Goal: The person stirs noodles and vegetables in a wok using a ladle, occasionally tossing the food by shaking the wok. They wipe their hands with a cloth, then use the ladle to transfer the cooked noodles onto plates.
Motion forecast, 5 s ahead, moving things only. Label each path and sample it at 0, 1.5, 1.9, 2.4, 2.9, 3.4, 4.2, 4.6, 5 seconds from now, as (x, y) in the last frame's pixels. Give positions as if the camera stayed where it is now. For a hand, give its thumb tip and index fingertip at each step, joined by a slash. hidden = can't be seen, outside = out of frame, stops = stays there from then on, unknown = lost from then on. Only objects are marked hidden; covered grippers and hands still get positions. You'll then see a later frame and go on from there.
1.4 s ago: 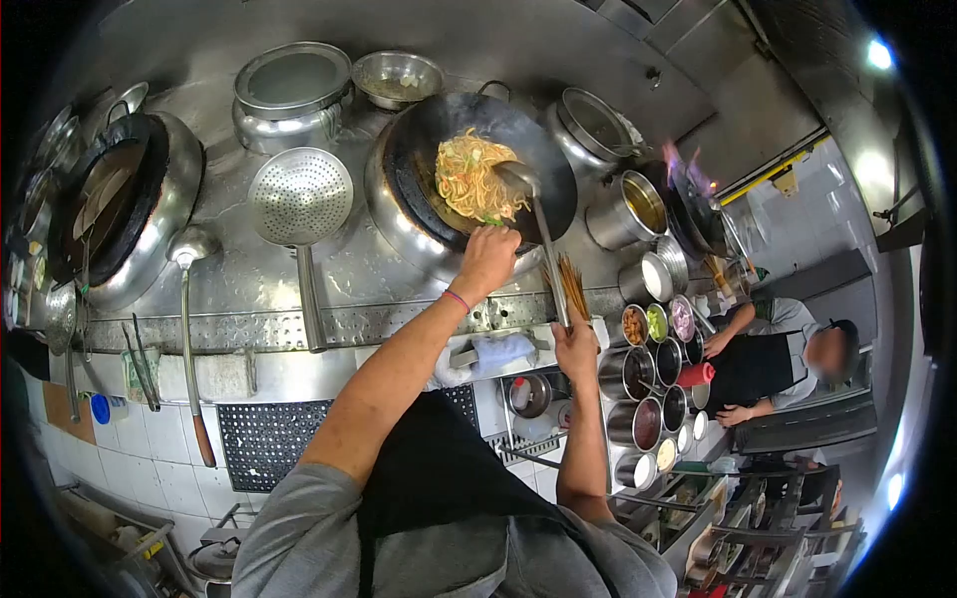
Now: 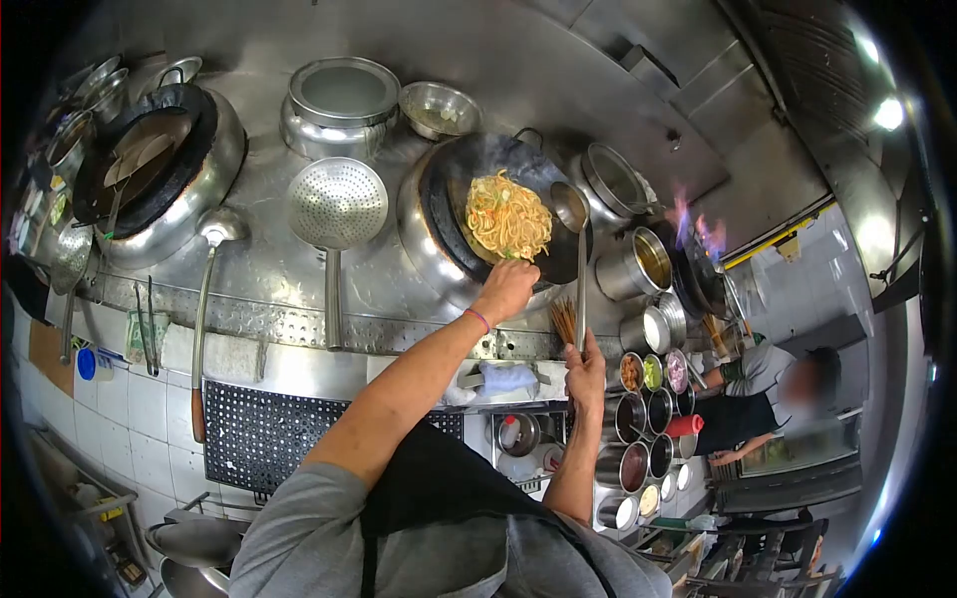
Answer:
long steel ladle: (582, 254) (590, 247) (571, 250) (563, 222) (580, 253) (588, 258) (549, 245) (527, 230) (564, 275)
right hand: (571, 345)/(585, 322) (572, 322)/(583, 307) (564, 319)/(579, 299) (564, 283)/(572, 268) (603, 342)/(612, 314) (563, 325)/(579, 311) (549, 290)/(559, 275) (559, 316)/(564, 289) (565, 367)/(574, 356)

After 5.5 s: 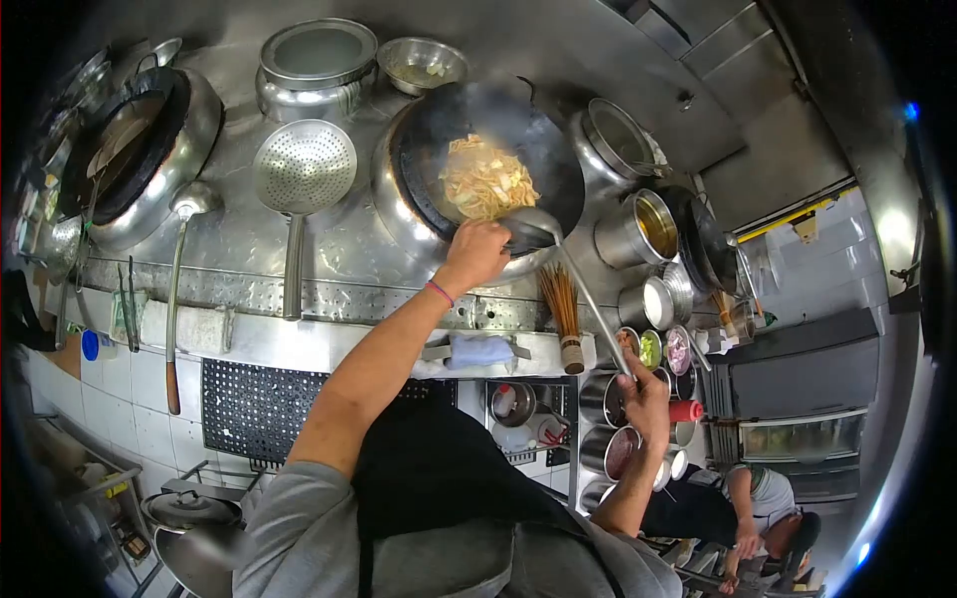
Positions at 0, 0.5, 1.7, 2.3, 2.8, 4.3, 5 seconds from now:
long steel ladle: (580, 281) (561, 267) (551, 242) (559, 202) (531, 211) (561, 232) (567, 222)
left hand: (506, 254)/(498, 247) (533, 250)/(509, 255) (524, 253)/(502, 252) (522, 251)/(500, 250) (520, 248)/(494, 249) (531, 262)/(508, 272) (523, 273)/(521, 252)
right hand: (622, 377)/(628, 351) (604, 359)/(605, 334) (520, 323)/(531, 307) (539, 270)/(551, 254) (577, 291)/(577, 258) (605, 318)/(603, 289) (562, 329)/(576, 307)

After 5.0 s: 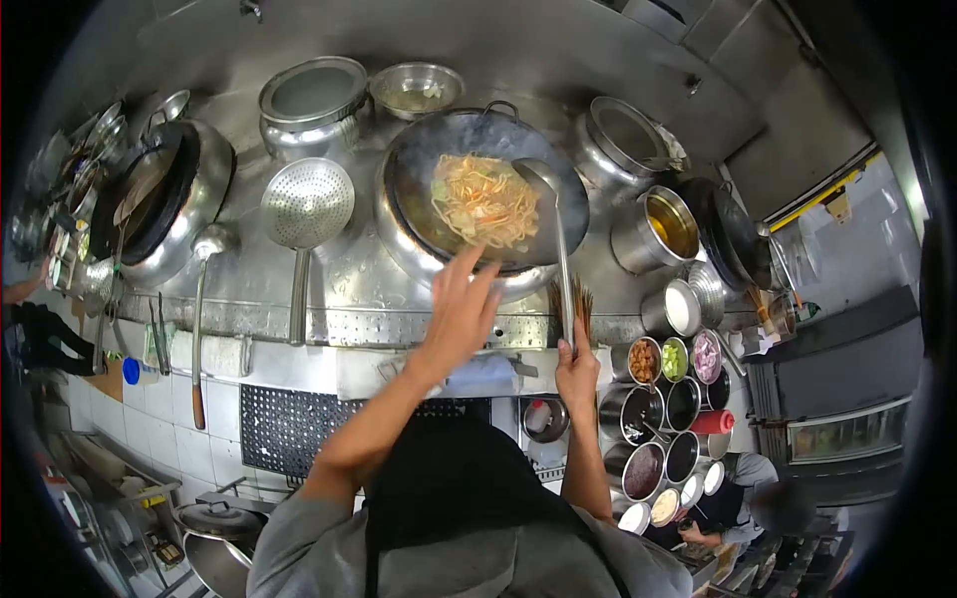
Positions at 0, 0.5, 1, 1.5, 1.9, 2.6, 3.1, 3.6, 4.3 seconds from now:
long steel ladle: (561, 232) (564, 228) (563, 231) (563, 230) (564, 229) (564, 231) (588, 208) (562, 213) (560, 236)
left hand: (498, 291)/(494, 270) (350, 460)/(353, 455) (345, 432)/(349, 427) (357, 453)/(361, 446) (347, 444)/(351, 436) (340, 453)/(343, 444) (355, 466)/(357, 454) (358, 469)/(356, 455) (348, 441)/(341, 441)

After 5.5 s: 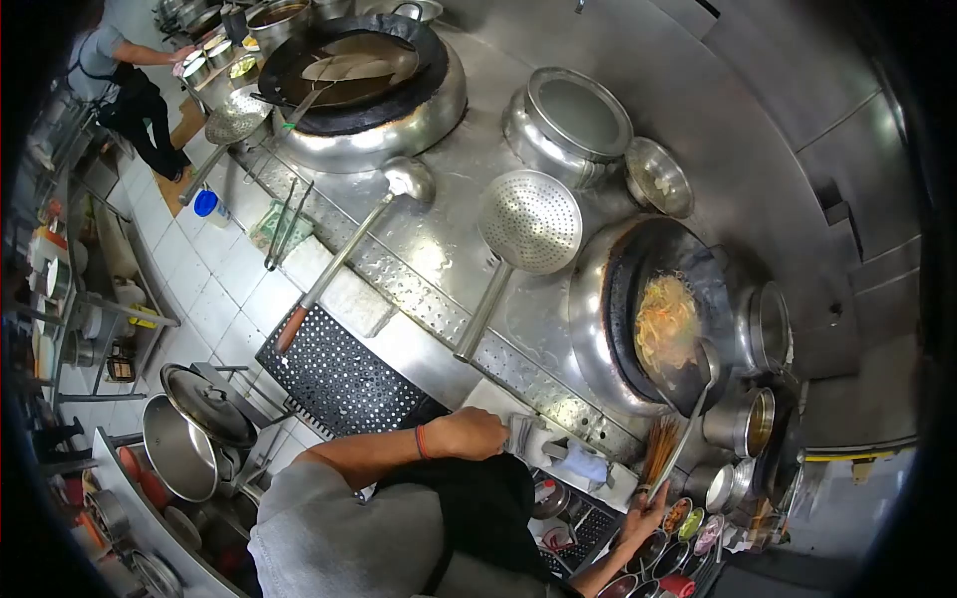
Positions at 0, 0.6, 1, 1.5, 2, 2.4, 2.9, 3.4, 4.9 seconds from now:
long steel ladle: (694, 414) (696, 406) (699, 400) (704, 404) (732, 428) (756, 430) (727, 381) (698, 388) (698, 401)
white cloth: (519, 435) (538, 440) (555, 455) stops
left hand: (498, 453)/(494, 438) (524, 466)/(529, 446) (544, 512)/(551, 489) (540, 499)/(543, 476) (539, 490)/(535, 474) (560, 488)/(559, 470) (682, 400)/(676, 397) (682, 402)/(663, 400) (658, 425)/(642, 424)
right hand: (641, 499)/(666, 482) (654, 507)/(671, 488) (687, 477)/(699, 455) (692, 482)/(707, 460) (738, 501)/(744, 477) (777, 492)/(776, 470) (689, 442)/(699, 431) (701, 472)/(715, 452) (669, 498)/(685, 479)

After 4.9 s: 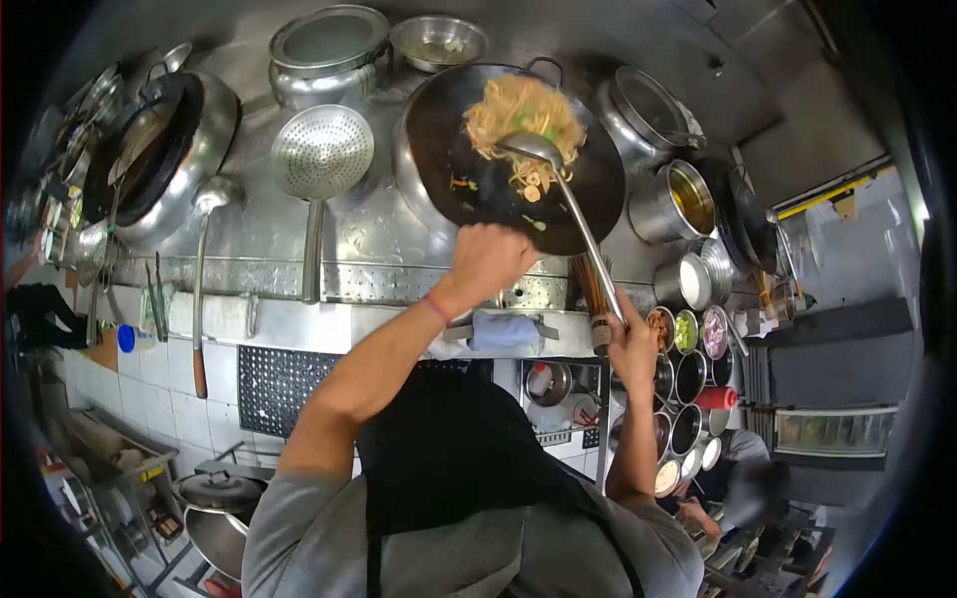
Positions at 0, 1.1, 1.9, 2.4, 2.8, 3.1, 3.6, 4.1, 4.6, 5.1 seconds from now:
long steel ladle: (571, 202) (577, 191) (597, 201) (570, 205) (573, 205) (588, 207) (697, 237) (636, 193) (576, 198) (594, 213)
left hand: (529, 248)/(514, 257) (539, 213)/(523, 221) stops
right hand: (612, 319)/(617, 289) (571, 236)/(587, 214) (606, 308)/(619, 277) (567, 316)/(582, 293) (561, 324)/(578, 299) (572, 320)/(589, 297) (674, 288)/(682, 276) (621, 313)/(643, 283) (578, 288)/(576, 262) (595, 293)/(595, 268)

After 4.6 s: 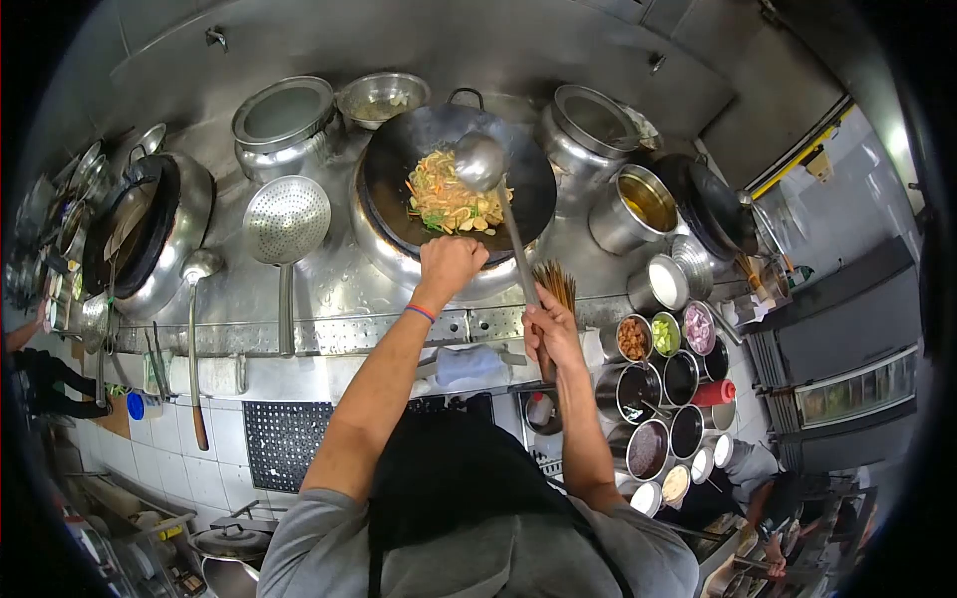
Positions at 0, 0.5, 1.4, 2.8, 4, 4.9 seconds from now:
long steel ladle: (510, 224) (531, 235) (528, 205) (514, 220) (569, 239) (597, 309)
left hand: (482, 246)/(468, 257) (481, 246)/(468, 257) (482, 245)/(469, 257) (484, 248)/(470, 260) (490, 253)/(478, 265) (501, 247)/(488, 258)
right hand: (525, 311)/(523, 286) (543, 313)/(544, 289) (523, 281)/(540, 256) (544, 324)/(552, 294) (607, 366)/(617, 334) (569, 401)/(575, 388)

